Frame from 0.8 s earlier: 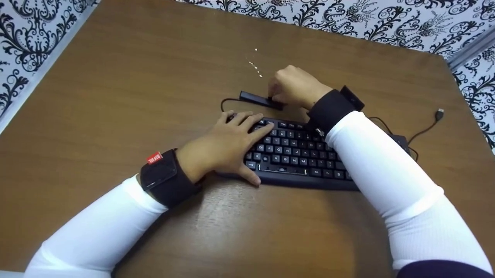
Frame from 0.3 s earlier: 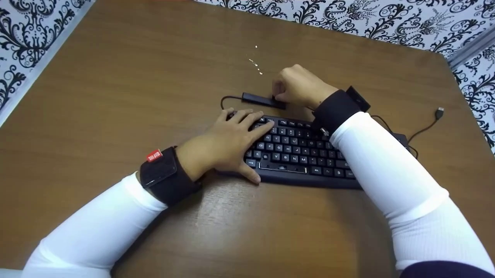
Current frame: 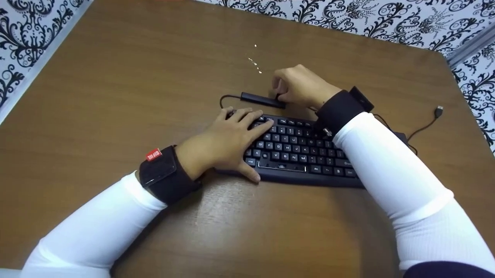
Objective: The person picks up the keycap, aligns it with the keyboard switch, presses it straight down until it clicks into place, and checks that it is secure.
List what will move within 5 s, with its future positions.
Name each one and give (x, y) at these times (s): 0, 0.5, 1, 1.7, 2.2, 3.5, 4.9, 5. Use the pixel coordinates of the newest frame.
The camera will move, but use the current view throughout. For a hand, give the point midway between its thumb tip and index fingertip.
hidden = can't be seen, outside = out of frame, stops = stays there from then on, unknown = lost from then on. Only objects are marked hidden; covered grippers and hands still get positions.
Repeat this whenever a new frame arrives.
small black letter keycap: (278, 97) (288, 101) (286, 99) (290, 108) (285, 134) (268, 154) hidden hidden
right hand: (280, 96) (289, 103) (291, 100) (290, 113) (283, 140) (266, 159) stops

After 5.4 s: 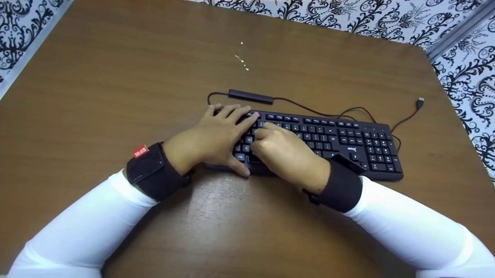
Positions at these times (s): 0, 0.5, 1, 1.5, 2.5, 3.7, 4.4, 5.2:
long black spacebar keycap: (251, 97) (251, 97) (251, 97) (250, 96) (290, 118) (271, 160) stops
right hand: (258, 153) (267, 121) (257, 95) (257, 99) (297, 124) (276, 164) stops

